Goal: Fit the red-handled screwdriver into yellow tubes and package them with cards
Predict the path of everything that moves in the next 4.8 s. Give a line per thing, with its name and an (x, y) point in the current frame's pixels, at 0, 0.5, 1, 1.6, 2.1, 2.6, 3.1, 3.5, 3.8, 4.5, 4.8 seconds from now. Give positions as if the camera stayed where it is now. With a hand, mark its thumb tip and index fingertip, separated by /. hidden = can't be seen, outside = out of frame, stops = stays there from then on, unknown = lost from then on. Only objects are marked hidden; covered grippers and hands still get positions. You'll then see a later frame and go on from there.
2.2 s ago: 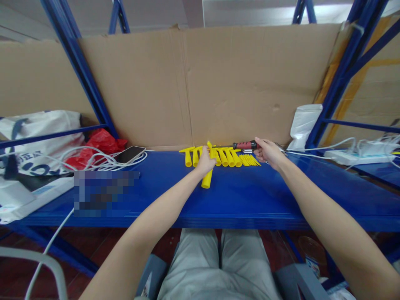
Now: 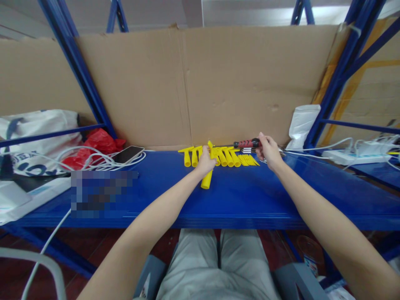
red-handled screwdriver: (244, 144) (244, 145) (244, 143) (244, 144) (243, 145) (244, 145) (243, 144) (245, 146) (235, 159) (226, 170) (226, 170)
right hand: (257, 133)/(259, 139) (255, 132)/(259, 139) (255, 134)/(257, 138) (256, 133)/(257, 139) (253, 136)/(256, 140) (253, 136)/(256, 144) (254, 138)/(255, 141) (254, 139)/(257, 141) (240, 151)/(245, 154) (228, 154)/(226, 151) (220, 146)/(219, 145)

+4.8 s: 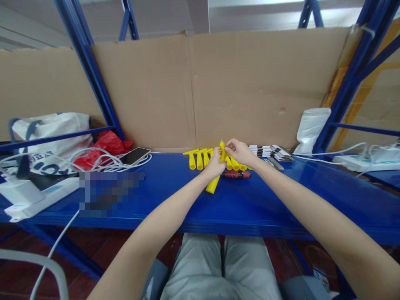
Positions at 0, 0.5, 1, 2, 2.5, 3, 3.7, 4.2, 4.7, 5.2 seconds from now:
yellow T-shaped scraper handle: (217, 169) (216, 168) (207, 163) (248, 162) (270, 162) (265, 160) (236, 159) (226, 160) (227, 163) (228, 163)
gray metal blade: hidden hidden hidden hidden hidden hidden (255, 154) (280, 160) hidden hidden
small yellow clamp plate: hidden hidden hidden hidden hidden hidden (251, 153) (240, 153) (242, 155) (243, 157)
left hand: (225, 162)/(224, 149) (224, 161)/(224, 147) (211, 153)/(206, 144) unknown
right hand: (226, 149)/(225, 148) (227, 146)/(225, 147) (261, 149)/(259, 152) (272, 157)/(271, 158) (292, 150)/(288, 151) (290, 152)/(287, 152) (254, 159)/(256, 161) (280, 159)/(281, 163) unknown

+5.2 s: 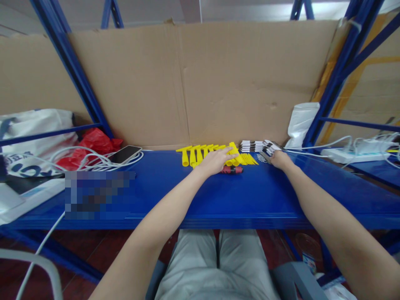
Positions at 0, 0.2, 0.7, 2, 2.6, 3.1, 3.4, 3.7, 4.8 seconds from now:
yellow T-shaped scraper handle: (221, 159) (221, 159) (222, 159) (220, 161) (220, 161) (220, 161) (225, 159) (233, 158) (233, 156)
small yellow clamp plate: (236, 152) (236, 153) (240, 153) (255, 151) (253, 159) (253, 159) hidden hidden hidden
left hand: (222, 160)/(238, 155) (224, 161)/(238, 156) (225, 161)/(240, 155) (223, 160)/(234, 153) (224, 161)/(235, 154) (224, 161)/(235, 154) (223, 160)/(235, 148) (225, 160)/(237, 145) (183, 155)/(183, 153)
right hand: (265, 154)/(270, 155) (264, 152)/(267, 149) (246, 155)/(237, 145) (257, 152)/(258, 145) (254, 156)/(252, 158) (254, 156)/(250, 154) (245, 151)/(239, 145) (237, 155)/(234, 151) (247, 150)/(242, 147)

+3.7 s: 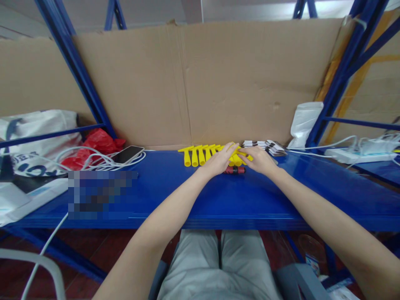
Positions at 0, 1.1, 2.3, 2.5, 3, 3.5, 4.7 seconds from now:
left hand: (227, 160)/(239, 145) (185, 155)/(185, 153) (159, 153)/(148, 150) (156, 156)/(144, 153) (158, 155)/(146, 154) (186, 149)/(184, 145) (185, 158)/(181, 155)
right hand: (240, 155)/(236, 151) (250, 150)/(245, 147) (250, 151)/(246, 151) (251, 151)/(246, 150) (251, 151)/(247, 150) (254, 151)/(249, 152) (267, 143)/(263, 142)

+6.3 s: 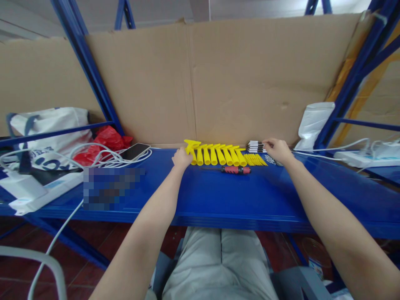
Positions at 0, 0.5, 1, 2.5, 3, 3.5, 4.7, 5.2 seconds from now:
yellow T-shaped scraper handle: (189, 151) (189, 138) (195, 139) (207, 161) (207, 161) (207, 161) (215, 161) (213, 162)
left hand: (190, 154)/(187, 149) (191, 146)/(188, 144) (197, 142)/(195, 141) (217, 160)/(215, 158) (218, 161)/(216, 159) (218, 161)/(216, 159) (223, 160)/(222, 153) (223, 160)/(227, 154)

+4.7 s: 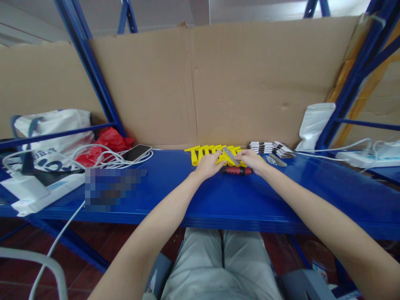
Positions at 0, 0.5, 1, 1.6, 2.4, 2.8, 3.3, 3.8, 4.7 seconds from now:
gray metal blade: (230, 155) (232, 155) (233, 155) (234, 154) (232, 155) (232, 155) (237, 155) (241, 155) (242, 158)
left hand: (225, 161)/(223, 154) (225, 161)/(229, 155) (225, 161)/(230, 154) (225, 161)/(230, 153) (222, 162)/(232, 155) (223, 162)/(231, 155) (223, 161)/(235, 153) (231, 159)/(241, 151) (231, 162)/(239, 155)
right hand: (234, 157)/(235, 160) (234, 156)/(237, 159) (234, 156)/(238, 159) (234, 156)/(237, 160) (253, 151)/(253, 155) (264, 160)/(265, 161) (263, 161)/(265, 161) (263, 160)/(264, 161) (264, 160)/(264, 164)

